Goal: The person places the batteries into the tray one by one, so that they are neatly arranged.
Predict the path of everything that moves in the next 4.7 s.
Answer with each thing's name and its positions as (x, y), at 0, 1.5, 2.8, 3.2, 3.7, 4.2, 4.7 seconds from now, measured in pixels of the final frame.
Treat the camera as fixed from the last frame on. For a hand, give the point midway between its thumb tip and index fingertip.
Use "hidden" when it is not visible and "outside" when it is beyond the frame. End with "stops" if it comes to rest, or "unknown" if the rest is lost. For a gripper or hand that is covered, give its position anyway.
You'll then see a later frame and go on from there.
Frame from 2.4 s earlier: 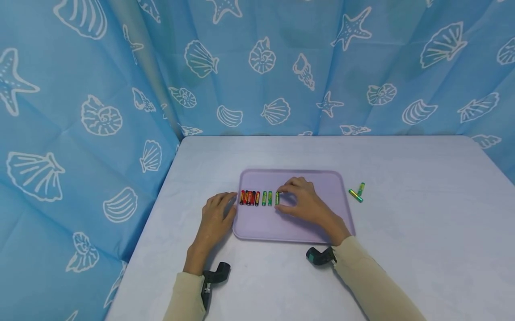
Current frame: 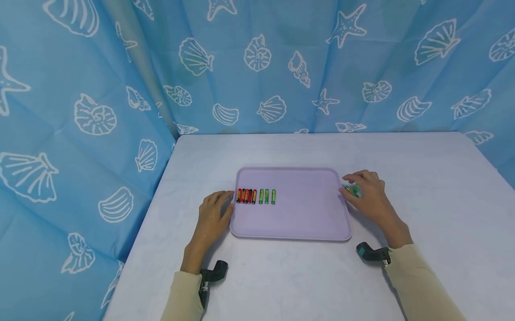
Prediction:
green battery: (356, 187) (358, 185) (358, 184) (358, 183) (363, 176) (311, 184) (284, 193)
right hand: (342, 185) (358, 184) (358, 185) (358, 184) (359, 179) (314, 186) (286, 195)

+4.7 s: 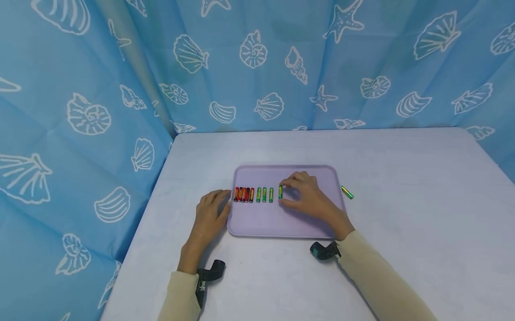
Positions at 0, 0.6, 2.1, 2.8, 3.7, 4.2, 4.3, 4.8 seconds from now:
green battery: (347, 192) (347, 192) (347, 192) (347, 192) (347, 193) (344, 183) (337, 184) (312, 188)
right hand: (283, 193) (279, 195) (347, 189) (347, 192) (348, 194) (343, 185) (338, 185) (314, 189)

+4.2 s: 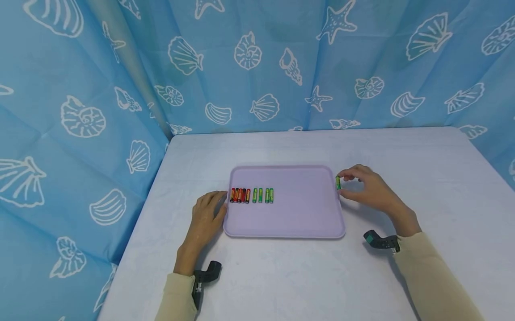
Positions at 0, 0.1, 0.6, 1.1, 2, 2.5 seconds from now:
green battery: (339, 183) (332, 184) (308, 188) (291, 191) (280, 195) (279, 195)
right hand: (338, 185) (333, 185) (309, 189) (294, 193) (282, 194) (283, 195)

